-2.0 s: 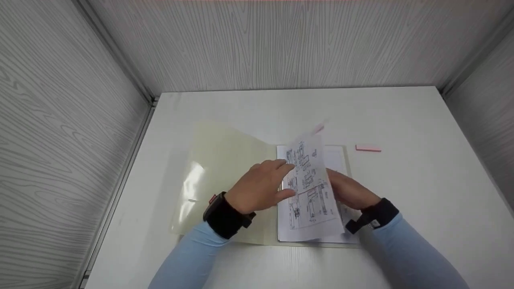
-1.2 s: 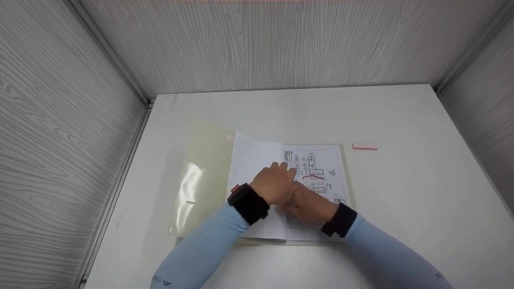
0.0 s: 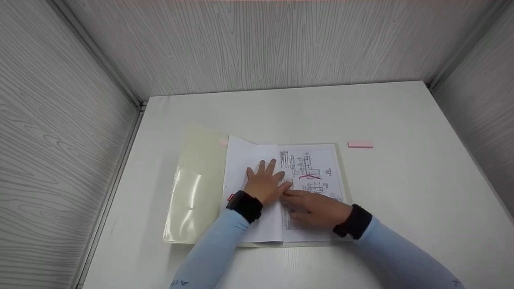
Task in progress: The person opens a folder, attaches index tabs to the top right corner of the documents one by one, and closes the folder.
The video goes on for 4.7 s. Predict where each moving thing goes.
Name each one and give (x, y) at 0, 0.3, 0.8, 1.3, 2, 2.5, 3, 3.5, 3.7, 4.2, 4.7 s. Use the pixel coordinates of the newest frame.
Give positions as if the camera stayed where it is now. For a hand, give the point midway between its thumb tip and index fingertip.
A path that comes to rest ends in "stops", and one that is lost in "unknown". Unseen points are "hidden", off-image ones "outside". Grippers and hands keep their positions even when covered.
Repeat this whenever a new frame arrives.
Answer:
pink index tab pad: (360, 144) (360, 144) (357, 144) (357, 148) (308, 188) (304, 192) (300, 190) (298, 191) (298, 191) (300, 185) (301, 187)
left hand: (284, 174) (284, 174) (288, 179) (290, 186) (295, 181) (294, 190) stops
right hand: (282, 201) (316, 166) (359, 139) (359, 146) (305, 182) (300, 185) (306, 183) (302, 184) (301, 184) (301, 177) (293, 184)

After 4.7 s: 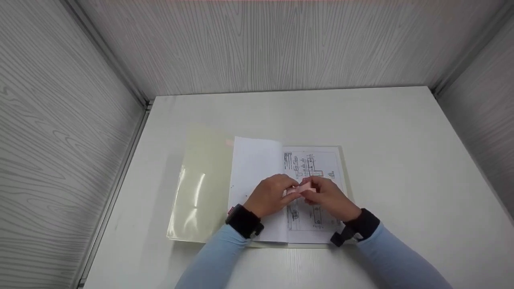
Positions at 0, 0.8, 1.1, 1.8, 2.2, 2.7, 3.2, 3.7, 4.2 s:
pink index tab pad: (305, 188) (307, 192) (307, 192) (312, 191) (347, 161) (367, 147) (361, 148) stops
right hand: (296, 186) (295, 190) (297, 190) (307, 185) (344, 153) (365, 141) (364, 139) (354, 147) (354, 142)

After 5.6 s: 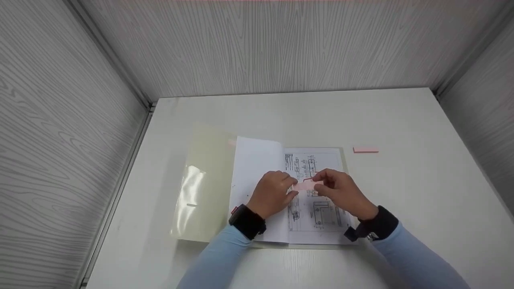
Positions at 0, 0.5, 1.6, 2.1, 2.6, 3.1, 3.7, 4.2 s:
single pink index tab: (307, 185) (314, 184) (332, 159) stops
right hand: (309, 181) (311, 178) (329, 153) (327, 152) stops

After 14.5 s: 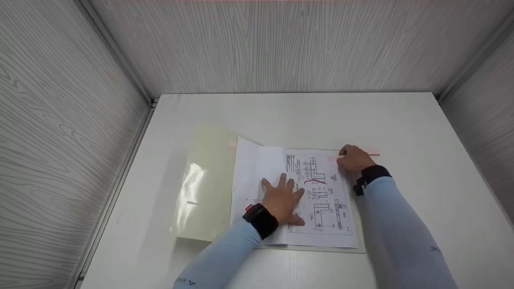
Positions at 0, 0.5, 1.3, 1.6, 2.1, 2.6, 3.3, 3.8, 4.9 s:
single pink index tab: (333, 159) (338, 158) (338, 158) (338, 158) (338, 155) (338, 152) (337, 150) (333, 149) (268, 126)
technical drawing sheet: (319, 196) (319, 196) (319, 196) (319, 196) (318, 196) (319, 195) (319, 195) (317, 196) (279, 186)
left hand: (301, 202) (301, 202) (291, 217) (290, 223) (293, 224) (299, 223) (301, 224) (300, 224) (265, 173)
right hand: (335, 154) (340, 155) (331, 195) (331, 192) (338, 183) (343, 182) (343, 189) (334, 187) (285, 193)

